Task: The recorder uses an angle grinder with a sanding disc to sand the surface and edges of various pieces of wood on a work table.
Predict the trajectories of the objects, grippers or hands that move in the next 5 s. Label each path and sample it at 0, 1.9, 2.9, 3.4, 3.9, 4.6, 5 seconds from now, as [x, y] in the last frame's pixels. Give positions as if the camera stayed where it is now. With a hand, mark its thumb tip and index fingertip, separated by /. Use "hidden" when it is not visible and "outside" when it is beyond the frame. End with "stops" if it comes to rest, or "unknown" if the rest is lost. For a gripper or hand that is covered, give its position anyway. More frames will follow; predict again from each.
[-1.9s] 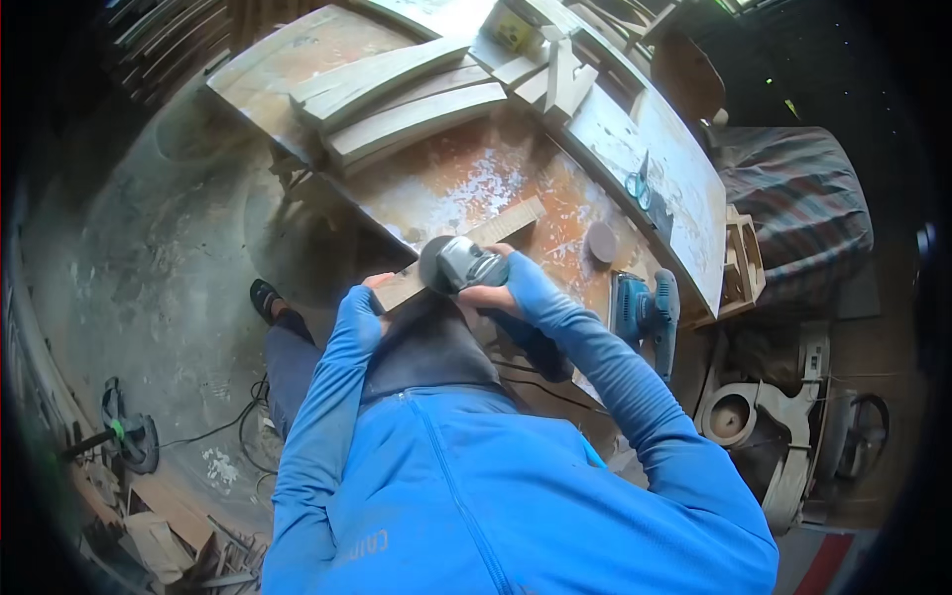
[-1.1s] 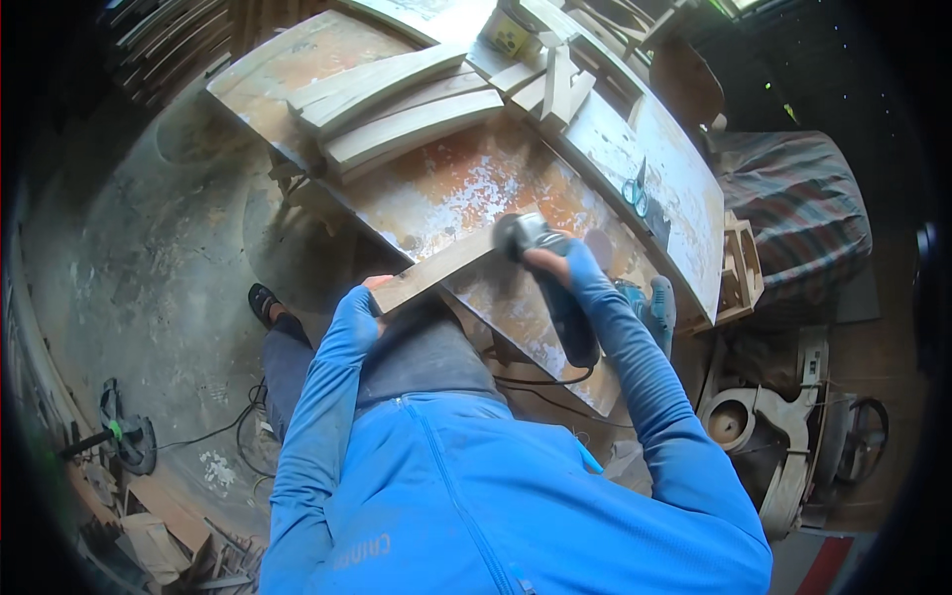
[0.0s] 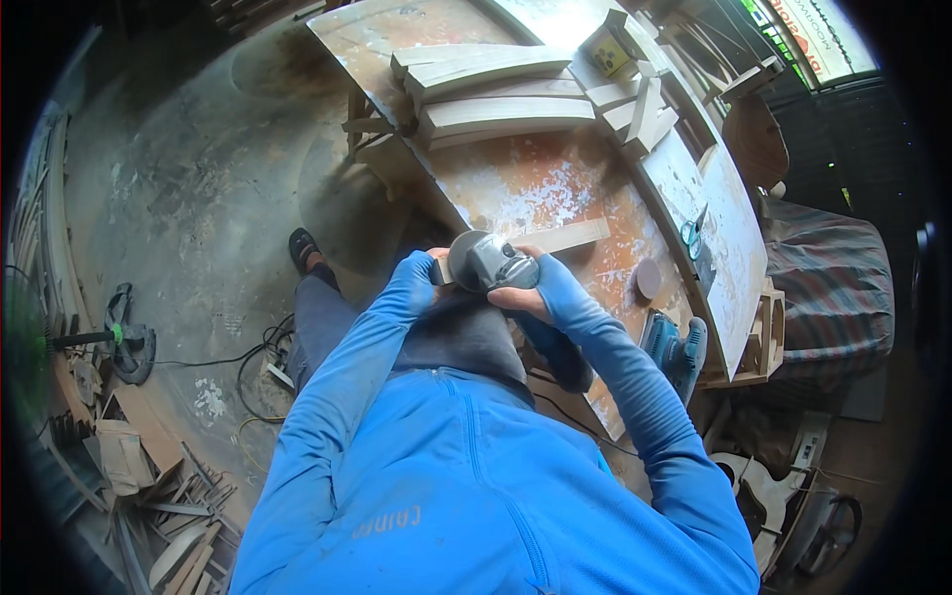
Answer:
light wooden plank: [528, 245] [525, 252] [523, 255] [507, 239] [532, 216] [527, 235] [528, 239]
teal angle grinder: [533, 315] [533, 329] [537, 339] [600, 305] [581, 346] [576, 354] [577, 327]
worn sanding disc with metal centre: [470, 259] [469, 269] [490, 270] [618, 244] [622, 286] [622, 302] [597, 263]
left hand: [456, 283]/[463, 258] [457, 293]/[464, 265] [449, 292]/[454, 269] [436, 272]/[432, 251] [500, 232]/[533, 213] [509, 258]/[508, 227] [456, 272]/[456, 232]
right hand: [496, 299]/[512, 251] [489, 318]/[509, 265] [505, 319]/[528, 275] [636, 278]/[624, 268] [634, 335]/[607, 312] [631, 350]/[603, 323] [618, 299]/[590, 293]

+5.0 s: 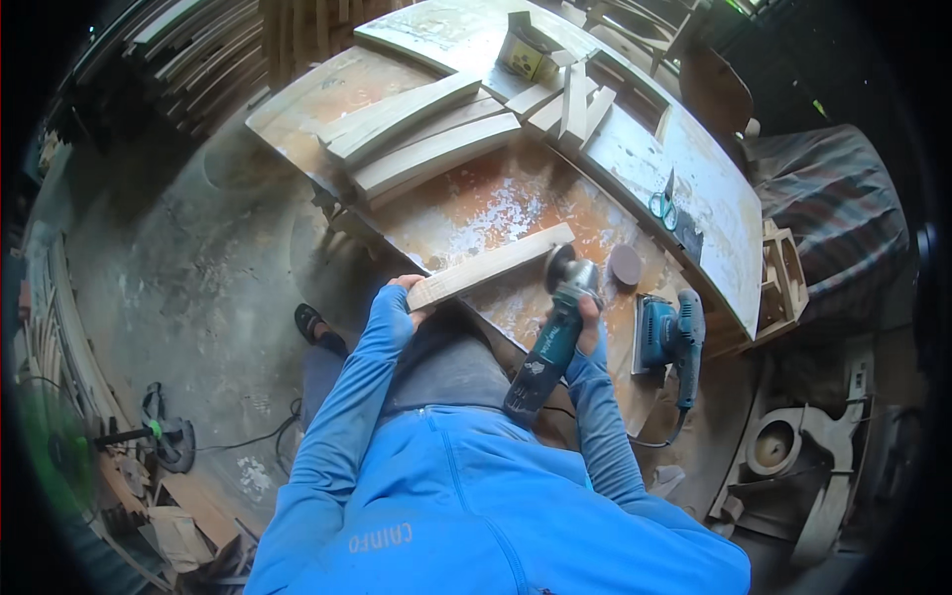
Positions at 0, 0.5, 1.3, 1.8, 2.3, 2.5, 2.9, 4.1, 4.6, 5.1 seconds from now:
light wooden plank: [491, 263] [491, 273] [493, 276] [487, 280] [494, 277] [492, 279] [488, 283] [487, 284] [483, 291] [483, 292]
teal angle grinder: [555, 336] [518, 340] [520, 347] [600, 321] [500, 344] [494, 347] [540, 333] [616, 314] [550, 335] [608, 319]
worn sanding disc with metal centre: [558, 268] [452, 296] [457, 295] [562, 262] [430, 301] [421, 305] [472, 283] [581, 255] [493, 274] [603, 254]
left hand: [432, 313]/[420, 276] [436, 326]/[426, 297] [432, 327]/[427, 299] [428, 327]/[424, 299] [436, 330]/[427, 302] [434, 329]/[427, 302] [423, 334]/[422, 308] [417, 332]/[413, 307] [407, 342]/[406, 314] [410, 341]/[409, 315]
right hand: [586, 298]/[562, 298] [476, 326]/[498, 278] [479, 330]/[498, 288] [577, 279]/[586, 270] [455, 335]/[469, 287] [449, 339]/[460, 291] [495, 314]/[514, 274] [593, 269]/[600, 266] [511, 306]/[530, 275] [617, 270]/[612, 270]

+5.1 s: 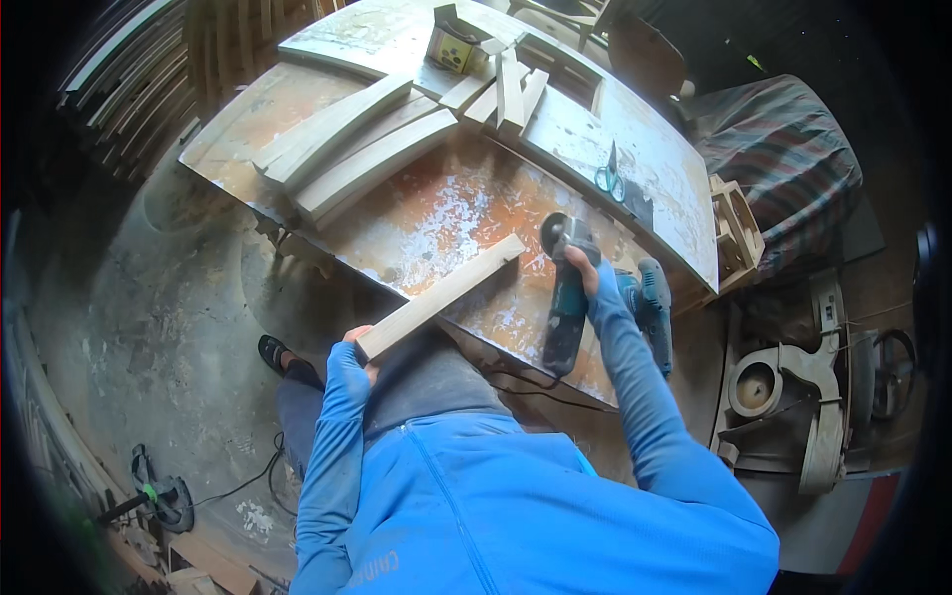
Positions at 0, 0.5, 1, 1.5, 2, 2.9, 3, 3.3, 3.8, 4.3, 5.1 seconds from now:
light wooden plank: [440, 295] [433, 300] [426, 308] [425, 305] [414, 281] [414, 236] [422, 229] [429, 223] stops
teal angle grinder: [570, 297] [542, 332] [493, 355] [562, 297] [569, 310] [557, 337] [559, 338] [568, 335] [529, 325] [539, 279] [542, 289]
worn sanding disc with metal centre: [553, 235] [512, 272] [421, 313] [533, 239] [569, 239] [539, 267] [541, 267] [545, 265] [529, 252] [530, 231] [530, 235]
left hand: [378, 357]/[371, 331] [374, 363]/[363, 338] [369, 370]/[355, 346] [367, 371]/[352, 346] [354, 347]/[362, 345] [368, 305]/[348, 282] [372, 299]/[349, 271] [446, 343]/[432, 317] [517, 393]/[527, 359] [440, 370]/[430, 342] [314, 383]/[303, 389]
right hand: [571, 249]/[564, 250] [528, 320]/[537, 282] [458, 355]/[467, 282] [543, 263]/[549, 250] [594, 270]/[565, 270] [569, 305]/[531, 303] [569, 306]/[531, 304] [556, 305]/[528, 301] [499, 336]/[470, 333] [525, 307]/[549, 270] [570, 277]/[579, 286]

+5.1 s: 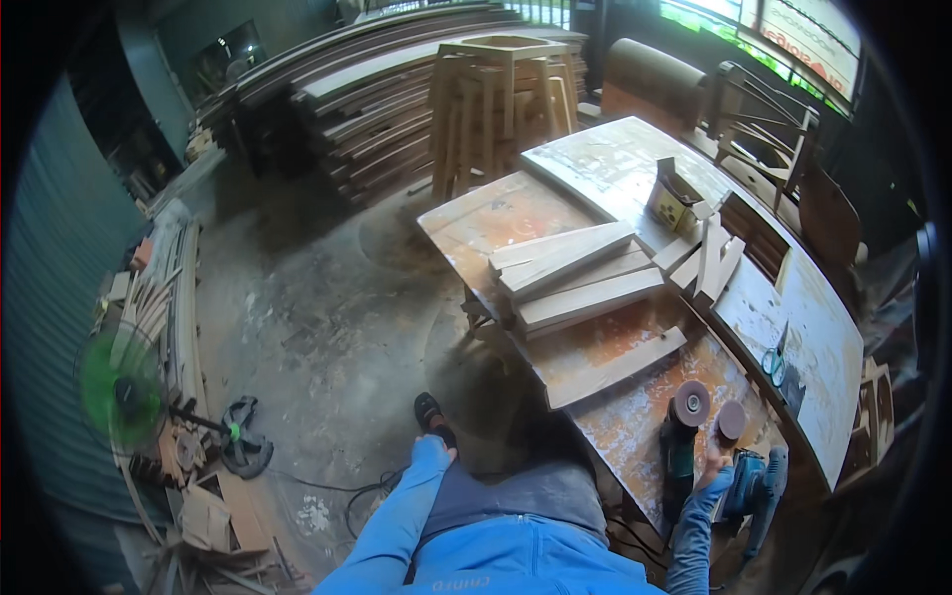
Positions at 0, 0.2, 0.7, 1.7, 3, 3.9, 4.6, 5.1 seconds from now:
teal angle grinder: [680, 451] [680, 451] [680, 451] [680, 451] [634, 451] [637, 458] stops
worn sanding disc with metal centre: [692, 403] [692, 403] [692, 403] [692, 403] [655, 387] hidden [653, 404] [653, 401]
left hand: [455, 452]/[443, 452] [444, 445]/[438, 446] [444, 445]/[442, 434] [630, 419]/[644, 411] [665, 433]/[635, 404] [663, 418]/[641, 403] stops
right hand: [710, 448]/[714, 458] [789, 430]/[782, 451] [802, 341]/[811, 324] [615, 422]/[607, 404] [634, 458]/[648, 446] [647, 369]/[654, 375] [657, 369]/[659, 380] [657, 370]/[663, 376]

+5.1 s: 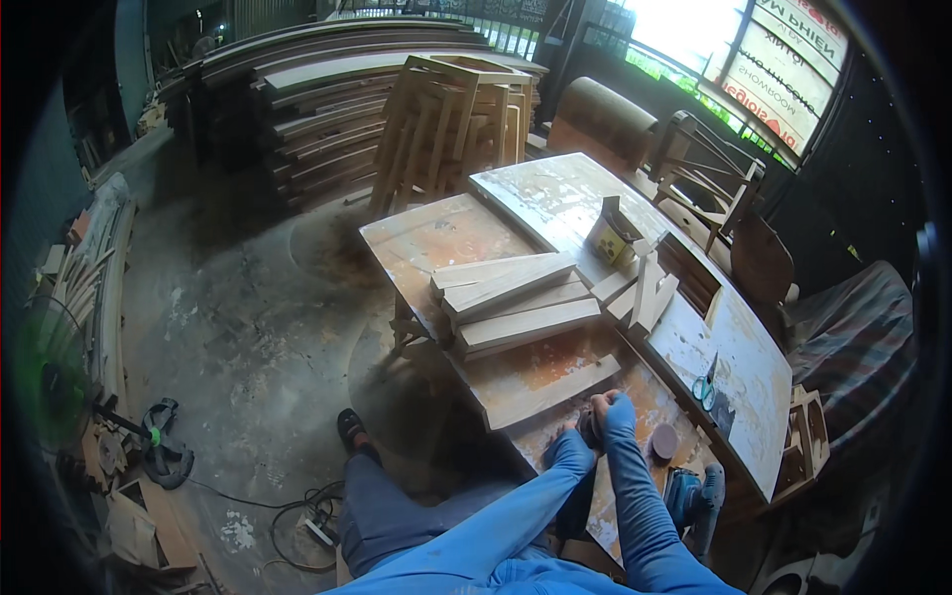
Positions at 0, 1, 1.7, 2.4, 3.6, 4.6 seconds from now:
teal angle grinder: [580, 476] [575, 483] stops
worn sanding disc with metal centre: [589, 425] hidden [597, 424] [594, 424] [647, 233] hidden
left hand: [601, 444]/[580, 427] [592, 450]/[581, 423] [595, 452]/[571, 426] [589, 455]/[569, 427] [592, 464]/[575, 432] [591, 455]/[570, 429]
right hand: [594, 396]/[599, 402] [572, 417]/[574, 395] [618, 423]/[607, 440] [640, 404]/[629, 414] [665, 237]/[652, 241] [665, 444]/[686, 422]

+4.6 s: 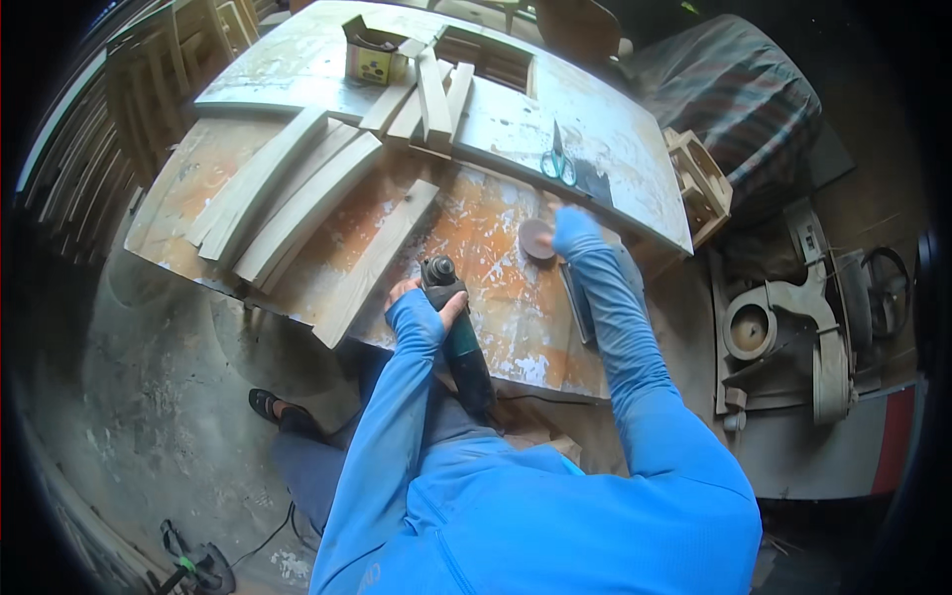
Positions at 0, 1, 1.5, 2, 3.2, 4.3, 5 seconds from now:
plain round pinkish sanding pad: [537, 239] [455, 254] [454, 256] [450, 256] stops
right hand: [541, 240]/[554, 205] [457, 248]/[454, 238] [456, 254]/[445, 217] [449, 254]/[446, 223] [448, 255]/[455, 225] [469, 264]/[473, 232] [444, 254]/[440, 210]

